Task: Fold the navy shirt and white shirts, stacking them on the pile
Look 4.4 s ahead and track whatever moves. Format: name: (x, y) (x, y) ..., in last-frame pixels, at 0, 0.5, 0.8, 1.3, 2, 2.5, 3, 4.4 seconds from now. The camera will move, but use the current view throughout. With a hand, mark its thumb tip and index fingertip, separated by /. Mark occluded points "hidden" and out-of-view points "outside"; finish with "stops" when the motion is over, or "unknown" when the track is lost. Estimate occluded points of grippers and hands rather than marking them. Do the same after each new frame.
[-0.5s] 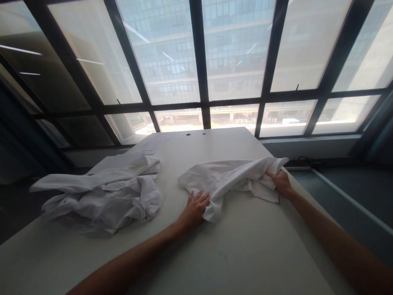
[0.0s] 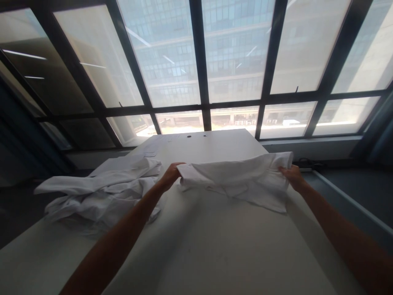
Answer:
white long-sleeved shirt: (235, 179) (241, 198) (238, 199) (239, 197) (239, 197) (237, 197) (237, 194) (243, 189)
left hand: (189, 168)/(189, 171) (190, 158)/(189, 158) (202, 179)/(199, 169) (207, 187)/(205, 179) (209, 174)/(210, 165) (209, 174)/(212, 170) (211, 169)/(212, 162) (201, 181)/(207, 169)

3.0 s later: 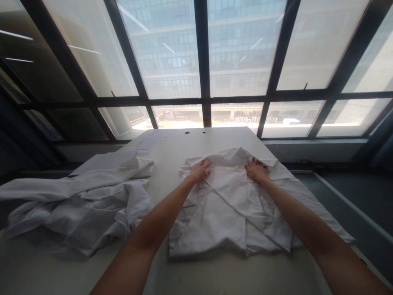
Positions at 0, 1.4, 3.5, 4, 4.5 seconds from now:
white long-sleeved shirt: (238, 202) (245, 197) (235, 194) stops
left hand: (210, 172)/(212, 164) (199, 187)/(205, 173) (197, 186)/(195, 177) stops
right hand: (247, 165)/(254, 158) (251, 170)/(254, 165) (219, 119)/(219, 115) (237, 158)/(242, 155) unknown

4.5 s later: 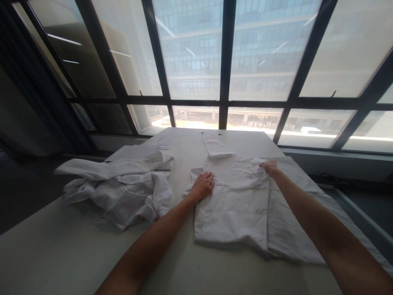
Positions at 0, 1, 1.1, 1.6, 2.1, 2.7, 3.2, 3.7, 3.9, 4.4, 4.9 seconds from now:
white long-sleeved shirt: (253, 197) (261, 200) (263, 198) (260, 196) (259, 199) (260, 202) (262, 203) (261, 203) (261, 202) (261, 204) (262, 200)
left hand: (213, 183)/(214, 176) (213, 183)/(216, 178) (213, 183)/(216, 178) (216, 185)/(219, 181) (210, 231)/(219, 221) (211, 226)/(214, 222) (207, 216)/(212, 216) (210, 220)/(214, 217) (212, 222)/(215, 219) (211, 224)/(216, 222) (210, 228)/(215, 224)

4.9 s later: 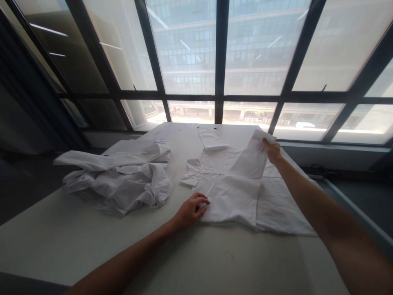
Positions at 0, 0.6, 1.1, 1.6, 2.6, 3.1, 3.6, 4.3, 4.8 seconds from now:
left hand: (204, 209)/(209, 206) (204, 209)/(207, 206) (204, 209)/(208, 207) (204, 209)/(207, 206) (205, 212)/(209, 213) (235, 214)/(240, 195) (235, 218)/(239, 199) (232, 206)/(238, 199) (248, 249)/(259, 223)
right hand: (262, 137)/(263, 140) (257, 145)/(259, 147) (259, 155)/(266, 150) (253, 157)/(255, 154) (258, 229)/(255, 225) (231, 204)/(224, 189) (244, 170)/(243, 162) (251, 155)/(252, 151) (238, 164)/(238, 158)

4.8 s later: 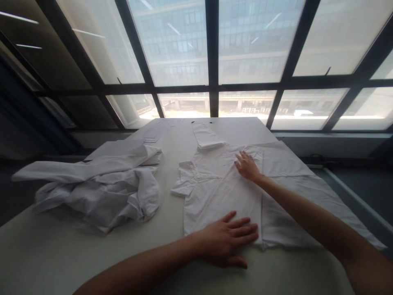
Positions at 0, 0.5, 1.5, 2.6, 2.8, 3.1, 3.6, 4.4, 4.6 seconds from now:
white long-sleeved shirt: (254, 193) (254, 195) (251, 195) (248, 195) (249, 196) stops
left hand: (251, 273)/(262, 237) outside/(263, 250) unknown
right hand: (236, 163)/(236, 156) (245, 159)/(245, 152) (238, 159)/(239, 153) (249, 154)/(248, 156) stops

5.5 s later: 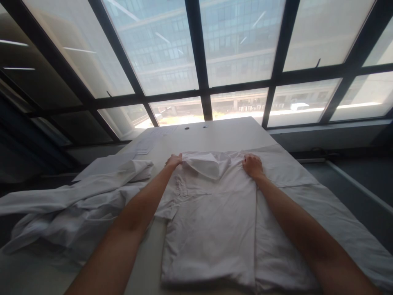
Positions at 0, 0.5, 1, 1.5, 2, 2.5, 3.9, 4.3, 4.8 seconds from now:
white long-sleeved shirt: (247, 208) (247, 207) (248, 220) (246, 212) (245, 209) (245, 207) (244, 207) (246, 208) (246, 209)
right hand: (245, 159)/(245, 159) (245, 159)/(244, 158) (265, 159)/(254, 168) (263, 200)/(264, 195) (273, 196)/(272, 195) (262, 178)/(264, 177) (209, 161)/(212, 154) (236, 156)/(236, 150) (289, 207)/(296, 210)

